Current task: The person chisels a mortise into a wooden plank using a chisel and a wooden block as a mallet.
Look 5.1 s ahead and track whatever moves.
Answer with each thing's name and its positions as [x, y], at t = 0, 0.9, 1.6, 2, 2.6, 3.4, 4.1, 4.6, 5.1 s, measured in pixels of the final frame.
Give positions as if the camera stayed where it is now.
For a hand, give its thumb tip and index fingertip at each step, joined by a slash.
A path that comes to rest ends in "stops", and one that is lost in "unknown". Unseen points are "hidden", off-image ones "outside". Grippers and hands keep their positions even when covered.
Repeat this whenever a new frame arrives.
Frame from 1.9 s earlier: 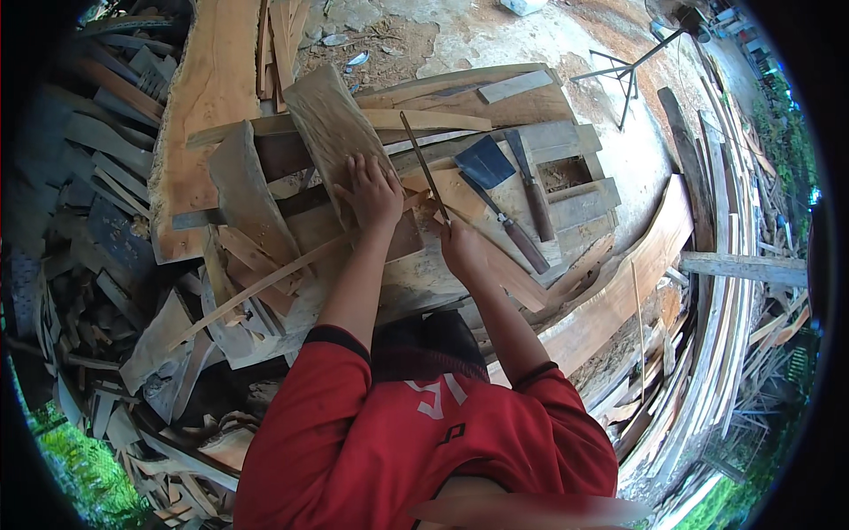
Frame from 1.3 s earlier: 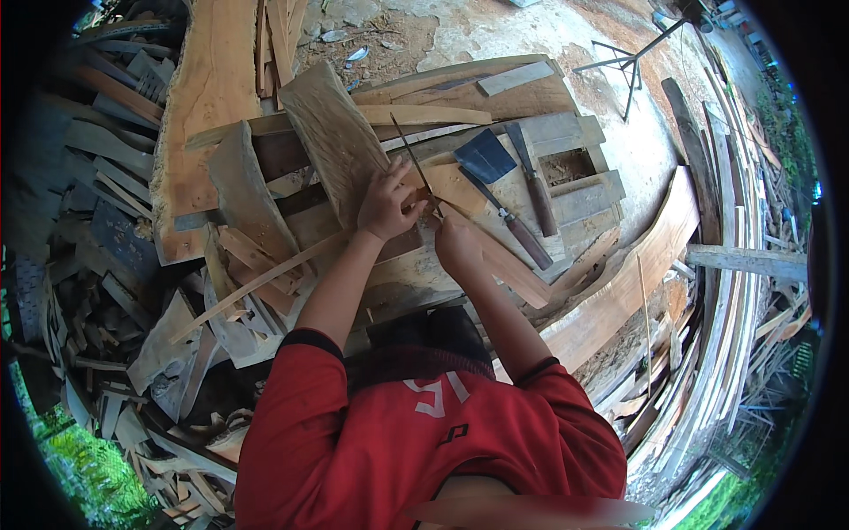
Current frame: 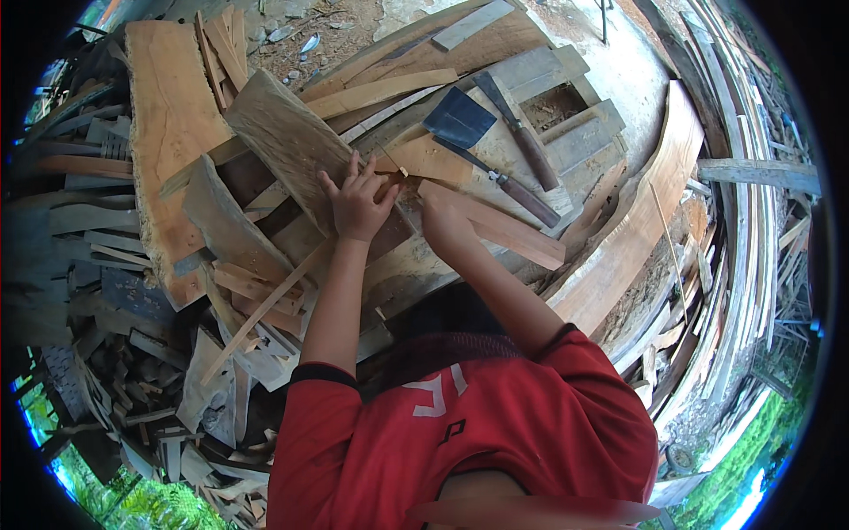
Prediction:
long metal file: [398, 168] [403, 164] [408, 177] [399, 156] [420, 180] [397, 165] [384, 150] [408, 173] [414, 177]
long thin wooden stick: [300, 270] [296, 279] [298, 285] [307, 282] [304, 285] [307, 298] [308, 295] stops
left hand: [391, 185]/[383, 184] [395, 178]/[385, 174] [391, 179]/[378, 175] [406, 173]/[389, 172] [395, 176]/[382, 170] [386, 174]/[376, 169] stops
right hand: [428, 216]/[430, 210] [441, 217]/[444, 215] [463, 239]/[462, 237] [451, 212]/[458, 215] [472, 237]/[477, 236] [440, 210]/[443, 208] [434, 197]/[435, 195] [463, 231]/[466, 234] [458, 224]/[460, 220]

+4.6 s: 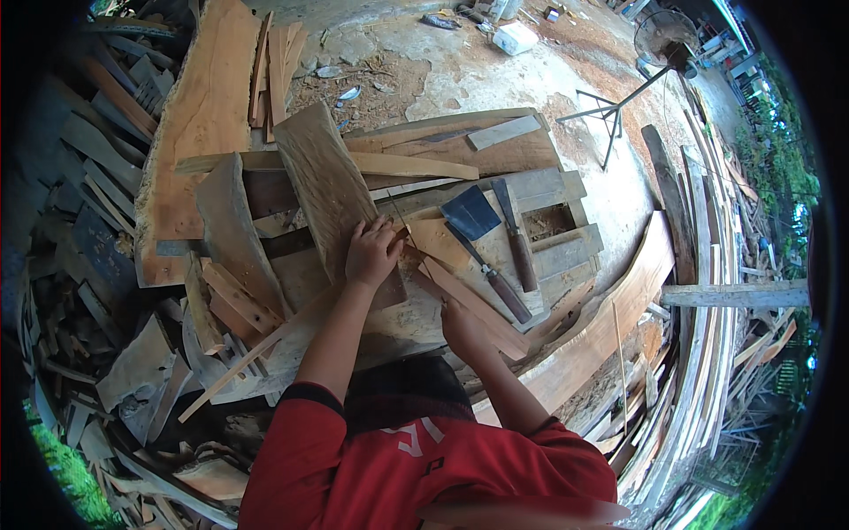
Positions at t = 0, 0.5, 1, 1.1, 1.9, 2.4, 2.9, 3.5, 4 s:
long metal file: [415, 246] [421, 251] [413, 241] [422, 261] [415, 241] [426, 257] [411, 239] [409, 229] [398, 199]
right hand: [448, 310]/[449, 314] [446, 303]/[448, 300] [439, 290]/[442, 290] [453, 314]/[457, 314] [448, 300]/[449, 304] [453, 319]/[457, 321] [435, 294]/[439, 293] [435, 289]/[439, 289] [424, 260]/[427, 261]

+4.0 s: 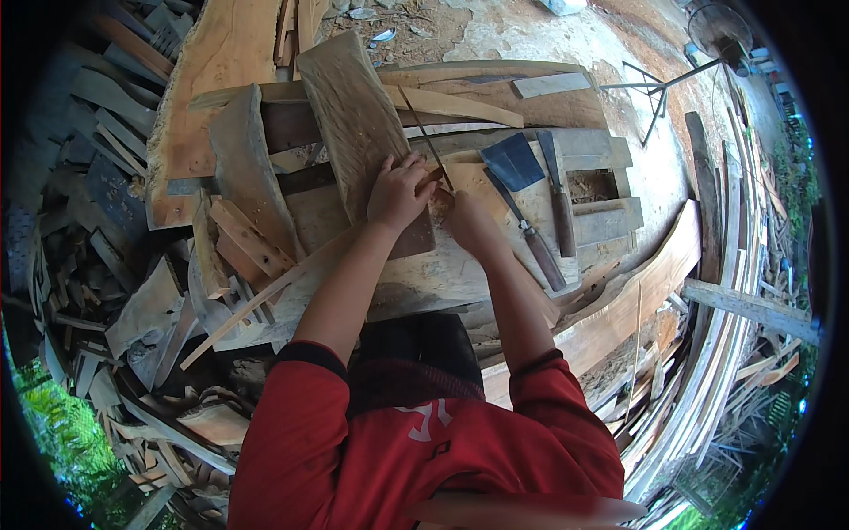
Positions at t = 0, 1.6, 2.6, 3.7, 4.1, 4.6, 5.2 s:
long metal file: [427, 140] [444, 187] [443, 184] [455, 204] [428, 147] [431, 145] [434, 157]
right hand: [451, 209]/[454, 211] [467, 248]/[472, 249] [466, 243]/[472, 253] [478, 268]/[482, 269] [454, 215]/[458, 217] [451, 215]/[456, 217] [460, 220]/[463, 225]

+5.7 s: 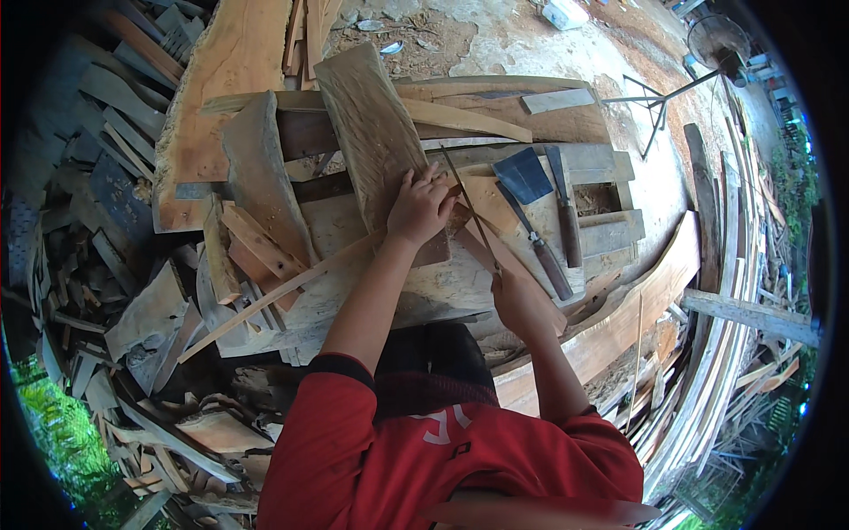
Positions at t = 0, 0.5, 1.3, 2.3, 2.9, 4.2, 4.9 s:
long metal file: [471, 209] [449, 160] [468, 209] [453, 166] [454, 161] [463, 231] [465, 198]
long thin wooden stick: [313, 273] [308, 264] [312, 263] [318, 260] [319, 258] [327, 259] [328, 253]
right hand: [497, 275]/[499, 283] [464, 230]/[471, 229] [484, 280]/[487, 282] [471, 233]/[474, 236] [472, 231]/[473, 234] [485, 303]/[481, 310] [478, 256]/[475, 262]

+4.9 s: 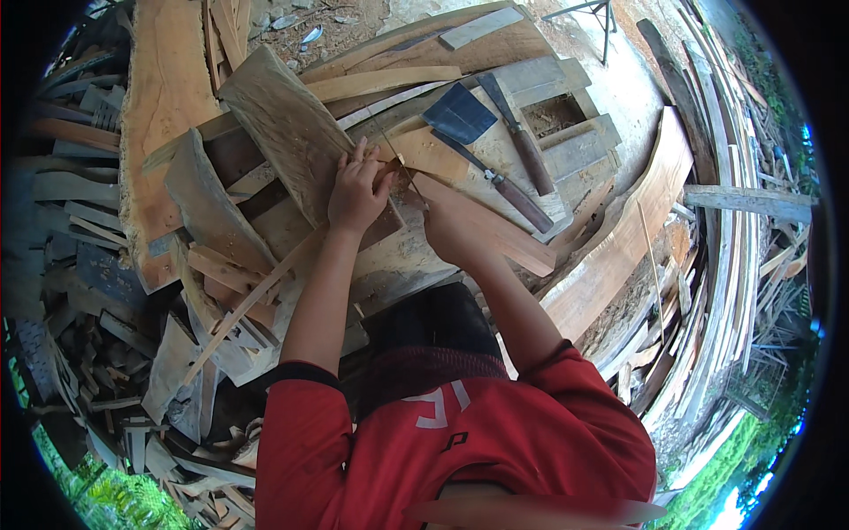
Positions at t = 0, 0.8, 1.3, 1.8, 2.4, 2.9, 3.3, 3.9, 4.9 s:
long metal file: [399, 162] [418, 189] [397, 169] [392, 164] [413, 184] [410, 181] [390, 150] [397, 168] [425, 183]
long thin wooden stick: [285, 265] [278, 273] [281, 279] [280, 282] [283, 279] [283, 280] [287, 281] [285, 284] [286, 288]
left hand: [390, 175]/[380, 150] [388, 175]/[378, 151] [385, 173]/[372, 171] [382, 172]/[369, 171] [385, 172]/[374, 162] [385, 173]/[375, 168] [388, 169]/[378, 161] [382, 174]/[372, 170] [385, 170]/[375, 168]
right hand: [432, 217]/[433, 223] [458, 253]/[461, 259] [439, 232]/[442, 228] [438, 217]/[439, 221] [461, 246]/[464, 248] [451, 240]/[455, 240] [440, 211]/[442, 210] [435, 215]/[437, 209] [478, 236]/[486, 238]

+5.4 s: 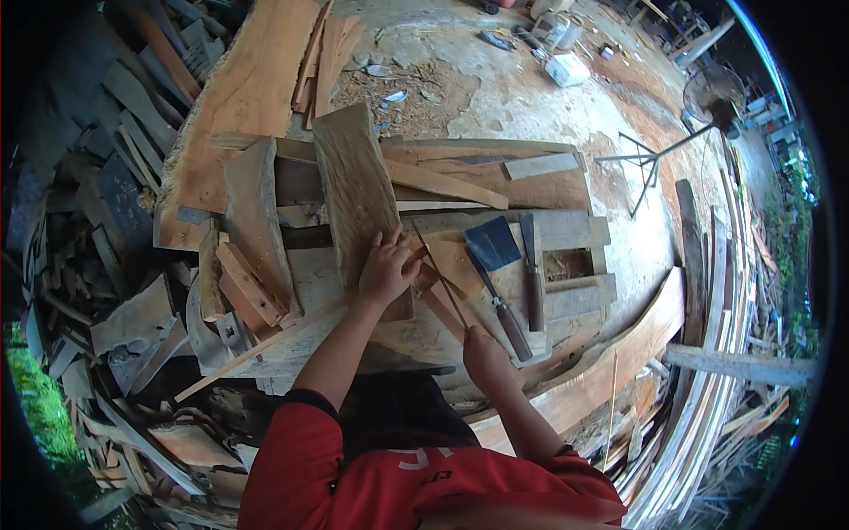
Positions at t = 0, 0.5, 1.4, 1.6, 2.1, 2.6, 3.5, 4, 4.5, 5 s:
long metal file: [442, 278] [426, 244] [441, 252] [448, 272] [431, 222] [430, 229] [427, 225] [450, 273] [450, 275] [427, 225]
long thin wooden stick: [300, 323] [301, 325] [300, 318] [302, 318] [300, 303] [304, 318] stops
left hand: [416, 260]/[409, 251] [417, 260]/[410, 254] [424, 250]/[418, 244] [424, 249]/[418, 235] [426, 258]/[420, 250] stops
right hand: [469, 334]/[472, 342] [429, 300]/[449, 299] [466, 313]/[470, 317] [474, 331]/[477, 334] [431, 293]/[449, 290] [444, 301]/[455, 298] [439, 285]/[446, 278] [476, 335]/[479, 340] [471, 334]/[476, 337] [443, 295]/[454, 295]

